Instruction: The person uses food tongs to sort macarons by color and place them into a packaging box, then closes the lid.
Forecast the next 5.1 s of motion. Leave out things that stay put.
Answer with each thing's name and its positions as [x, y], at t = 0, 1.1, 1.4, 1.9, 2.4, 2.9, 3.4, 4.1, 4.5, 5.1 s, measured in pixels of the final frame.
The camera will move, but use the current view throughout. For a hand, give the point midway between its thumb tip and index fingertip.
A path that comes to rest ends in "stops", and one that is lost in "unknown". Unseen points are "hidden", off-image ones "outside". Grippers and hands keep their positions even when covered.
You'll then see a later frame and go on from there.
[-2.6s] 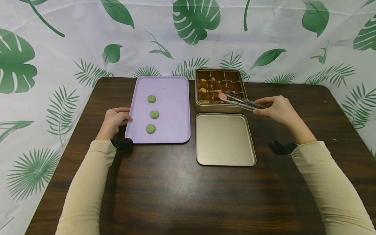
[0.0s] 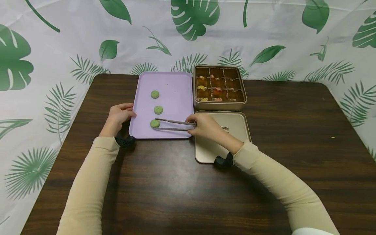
metal food tongs: [177, 125] [193, 103] [211, 91] [236, 81] [243, 84] [243, 84] [222, 83] [188, 109] [179, 114] [178, 114]
green macaron: [154, 123] [171, 96] [191, 80] [222, 68] [230, 73] hidden hidden hidden hidden hidden
right hand: [189, 127] [207, 108] [224, 98] [247, 89] [254, 92] [253, 92] [233, 92] [200, 113] [191, 117] [188, 117]

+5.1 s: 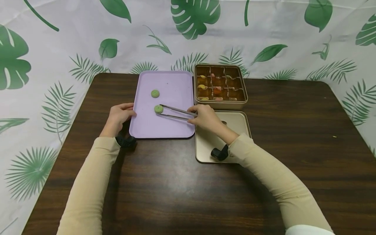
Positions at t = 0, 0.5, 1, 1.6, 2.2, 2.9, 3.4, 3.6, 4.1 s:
metal food tongs: [179, 114] [180, 114] [187, 109] [213, 93] [242, 91] [249, 94] [248, 93] [249, 92] [243, 86]
green macaron: [159, 109] [161, 110] [165, 103] [192, 84] [224, 79] [232, 82] [232, 85] hidden hidden
right hand: [189, 117] [190, 117] [198, 112] [225, 100] [251, 97] [259, 100] [260, 100] [260, 100] [253, 94]

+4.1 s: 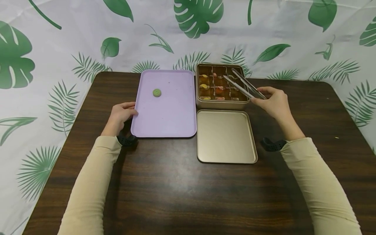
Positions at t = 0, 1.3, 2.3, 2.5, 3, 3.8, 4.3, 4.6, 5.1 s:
metal food tongs: [245, 86] [180, 95] [174, 101] [173, 101] [172, 103] [187, 94] [221, 94] [236, 96] [254, 104]
green macaron: [157, 93] [157, 93] [157, 93] [157, 93] [154, 97] [167, 84] [202, 81] [219, 83] [235, 90]
right hand: [256, 94] [190, 99] [182, 104] [181, 105] [180, 106] [198, 99] [232, 100] [249, 102] [264, 109]

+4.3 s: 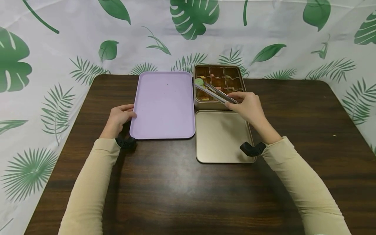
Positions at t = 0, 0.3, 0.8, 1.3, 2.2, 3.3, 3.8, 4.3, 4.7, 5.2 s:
metal food tongs: [218, 94] [235, 93] [253, 100] [259, 103] [257, 105] [272, 101] [277, 109] stops
green macaron: [199, 82] [216, 83] [233, 90] [238, 92] [233, 99] stops
right hand: [229, 100] [246, 102] [261, 108] [267, 111] [267, 110] [277, 103] [280, 109] stops

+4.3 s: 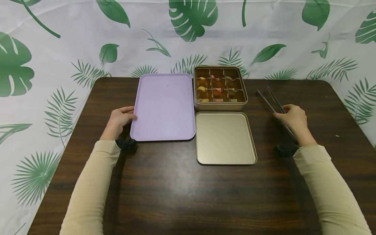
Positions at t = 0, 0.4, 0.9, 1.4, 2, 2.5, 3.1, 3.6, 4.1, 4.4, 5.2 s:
metal food tongs: [276, 109] [275, 110] [276, 110] [279, 111] [288, 115] stops
square gold tin lid: [226, 138] [226, 138] [226, 138] [226, 138] [226, 138] [226, 138] [225, 138] [226, 137] [231, 117] [229, 97] [228, 63]
right hand: [281, 110] [279, 111] [280, 111] [281, 108] [256, 119] [249, 134] [252, 138] [256, 142] [263, 121] [256, 102] [258, 70]

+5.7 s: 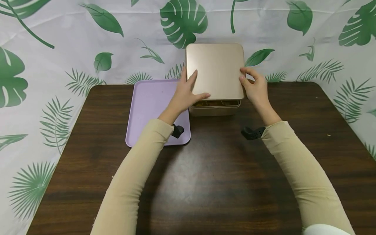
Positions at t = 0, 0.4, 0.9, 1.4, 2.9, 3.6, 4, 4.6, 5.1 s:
square gold tin lid: [215, 72] [212, 81] [213, 86] [214, 87] [213, 89] stops
left hand: [204, 81] [204, 92] [204, 96] [205, 97] [206, 96] [207, 98] [207, 98] [202, 93] [199, 91]
right hand: [242, 73] [231, 84] [229, 92] [231, 93] [235, 84] stops

